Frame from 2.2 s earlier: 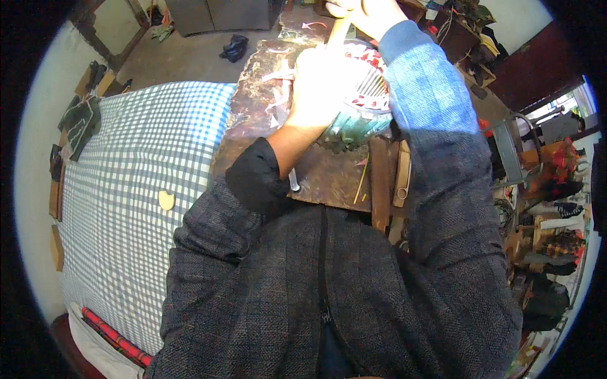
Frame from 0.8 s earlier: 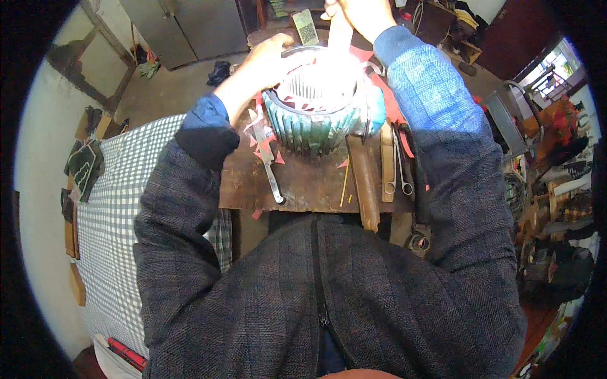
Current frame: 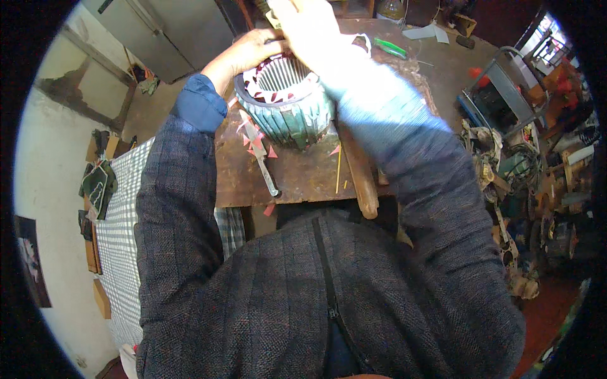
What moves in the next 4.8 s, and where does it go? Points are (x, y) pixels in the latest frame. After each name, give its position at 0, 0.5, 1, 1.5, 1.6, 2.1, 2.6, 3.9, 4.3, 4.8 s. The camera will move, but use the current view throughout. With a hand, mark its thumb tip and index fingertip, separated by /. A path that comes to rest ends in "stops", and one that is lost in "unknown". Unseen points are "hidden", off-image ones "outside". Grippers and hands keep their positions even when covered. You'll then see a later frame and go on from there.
long bamboo stick: (276, 17) (311, 45) (370, 15) (398, 10) (325, 52) (367, 2) (365, 44) hidden (206, 58) (215, 54)
left hand: (286, 47)/(289, 41) (309, 110)/(294, 90) (319, 112)/(305, 94) (320, 106)/(301, 93) (316, 105)/(297, 92) (316, 105)/(301, 87) (293, 109)/(278, 80) (189, 93)/(157, 78) (174, 83)/(158, 78) (208, 79)/(223, 72)
right hand: outside/(281, 8) (275, 17)/(290, 16) (329, 22)/(332, 26) (339, 24)/(350, 30) (339, 29)/(346, 35) (325, 23)/(336, 42) (336, 39)/(330, 55) outside/(236, 2) (266, 30)/(279, 24) outside

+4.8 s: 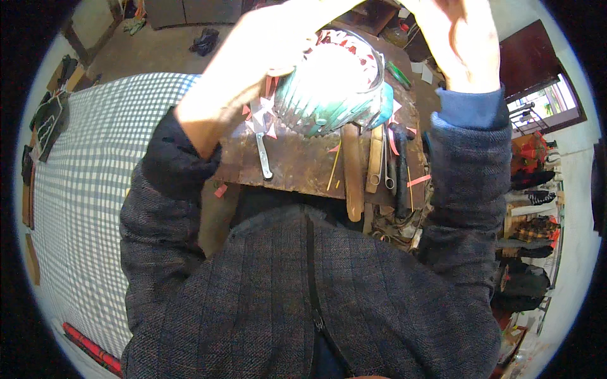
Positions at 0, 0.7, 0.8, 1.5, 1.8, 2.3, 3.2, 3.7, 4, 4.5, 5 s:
long bamboo stick: (332, 9) (342, 13) (335, 14) (299, 32) (321, 16) (307, 15) (352, 14) (359, 17) (359, 17) (369, 48) (381, 60)
left hand: (285, 26)/(296, 29) (361, 123)/(365, 91) (364, 120)/(367, 88) (355, 118)/(350, 107) (360, 111)/(356, 88) (351, 103)/(348, 67) (322, 38)/(312, 29) (322, 40)/(312, 27) (334, 41)/(325, 27) (336, 41)/(333, 35) (338, 33)/(336, 22)
right hand: outside outside outside outside outside outside outside outside outside outside (375, 2)/(380, 8)

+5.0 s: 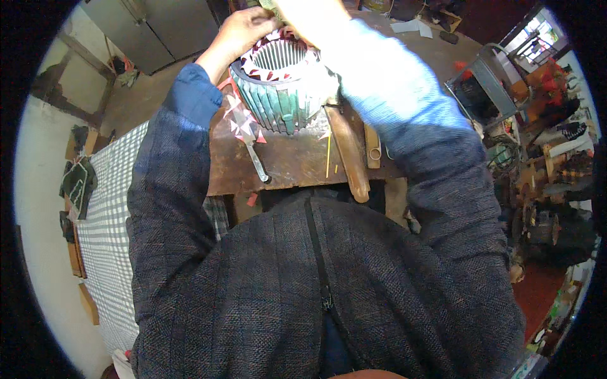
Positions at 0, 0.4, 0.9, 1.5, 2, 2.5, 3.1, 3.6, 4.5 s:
long bamboo stick: (306, 38) (311, 47) (368, 9) hidden hidden hidden (236, 20) (245, 22) (261, 12)
left hand: (277, 28)/(274, 19) (296, 84)/(279, 70) (297, 82)/(279, 75) (291, 76)/(256, 48) (290, 70)/(257, 43) (279, 73)/(250, 53) (259, 53)/(229, 44) (262, 54)/(228, 45) (256, 17)/(256, 18)
right hand: outside (318, 14)/(327, 12) (334, 10)/(335, 21) outside/(272, 4) (218, 7)/(215, 18) (180, 19)/(193, 21) outside outside outside

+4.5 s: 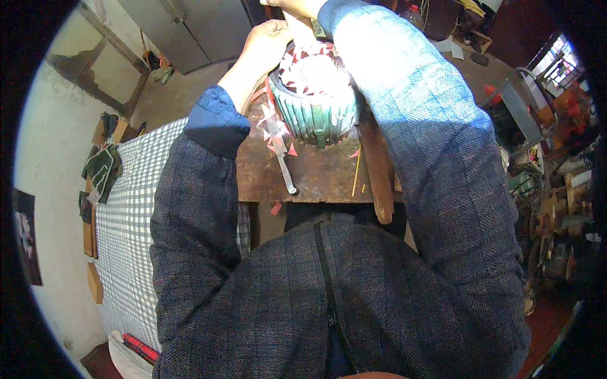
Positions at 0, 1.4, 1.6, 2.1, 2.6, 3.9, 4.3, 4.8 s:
short flat bamboo strip: hidden (409, 140) (405, 142) (350, 123) (193, 42) (286, 31) (277, 34) (268, 35)
hammer with blue-wrapped handle: hidden (430, 151) (430, 151) (430, 151) (432, 154) (371, 44) (350, 37) (359, 32)
left hand: (294, 30)/(294, 31) (227, 61)/(220, 47) (219, 62)/(215, 47) (286, 56)/(293, 35) outside outside outside outside
right hand: (269, 1)/outside (404, 142)/(411, 140) (406, 144)/(415, 140) (361, 153)/(363, 121) (427, 147)/(436, 128) (371, 44)/(369, 30) (367, 40)/(366, 27) (354, 33)/(353, 21)

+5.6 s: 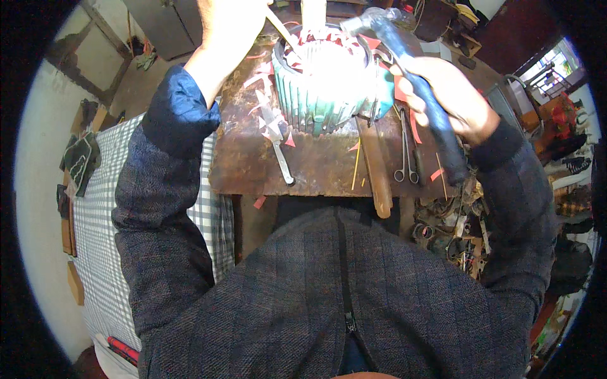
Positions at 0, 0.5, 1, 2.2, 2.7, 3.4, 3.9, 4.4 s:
short flat bamboo strip: (279, 27) (294, 52) hidden (373, 21) (393, 7) hidden hidden (423, 16)
hammer with blue-wrapped handle: (419, 87) (396, 93) (430, 75) (451, 62) (398, 58) (467, 101) (454, 72) (440, 62)
left hand: outside outside (426, 12)/(424, 10) outside outside (437, 17)/(446, 11) (420, 59)/(427, 51) outside
right hand: (397, 60)/(389, 73) (359, 70)/(368, 81) (390, 63)/(377, 43) (450, 74)/(453, 55) (389, 65)/(396, 61) (469, 123)/(471, 118) (442, 96)/(441, 94) (412, 60)/(407, 64)

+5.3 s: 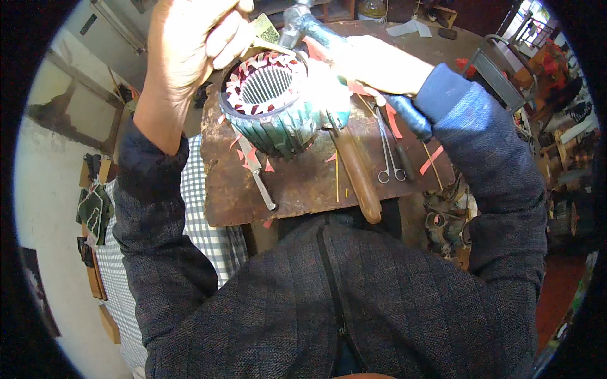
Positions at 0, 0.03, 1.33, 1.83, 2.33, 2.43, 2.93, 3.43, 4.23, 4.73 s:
long bamboo stick: (223, 12) (223, 12) (223, 12) (223, 12) (223, 12) (223, 12) (223, 12) (232, 43) (273, 44) (274, 59)
short flat bamboo strip: (261, 44) (262, 42) (415, 109) (431, 149) (410, 126) (404, 127) (398, 146) stops
hammer with blue-wrapped handle: (356, 64) (359, 64) (393, 89) (422, 124) (422, 127) (418, 129) (409, 140) stops
left hand: outside/(232, 15) outside/(234, 16) (433, 254)/(421, 234) (367, 203)/(386, 158) (272, 135)/(247, 93) (265, 128)/(240, 91) (265, 61)/(247, 44) (265, 64)/(259, 64) (265, 61)/(258, 60) (263, 54)/(261, 59)
right hand: (339, 67)/(349, 62) (341, 69)/(353, 65) (421, 94)/(392, 99) (421, 145)/(422, 132) (409, 137)/(429, 124) (404, 136)/(424, 125) (349, 36)/(358, 16) (202, 7)/(210, 15) outside (258, 21)/(268, 18)

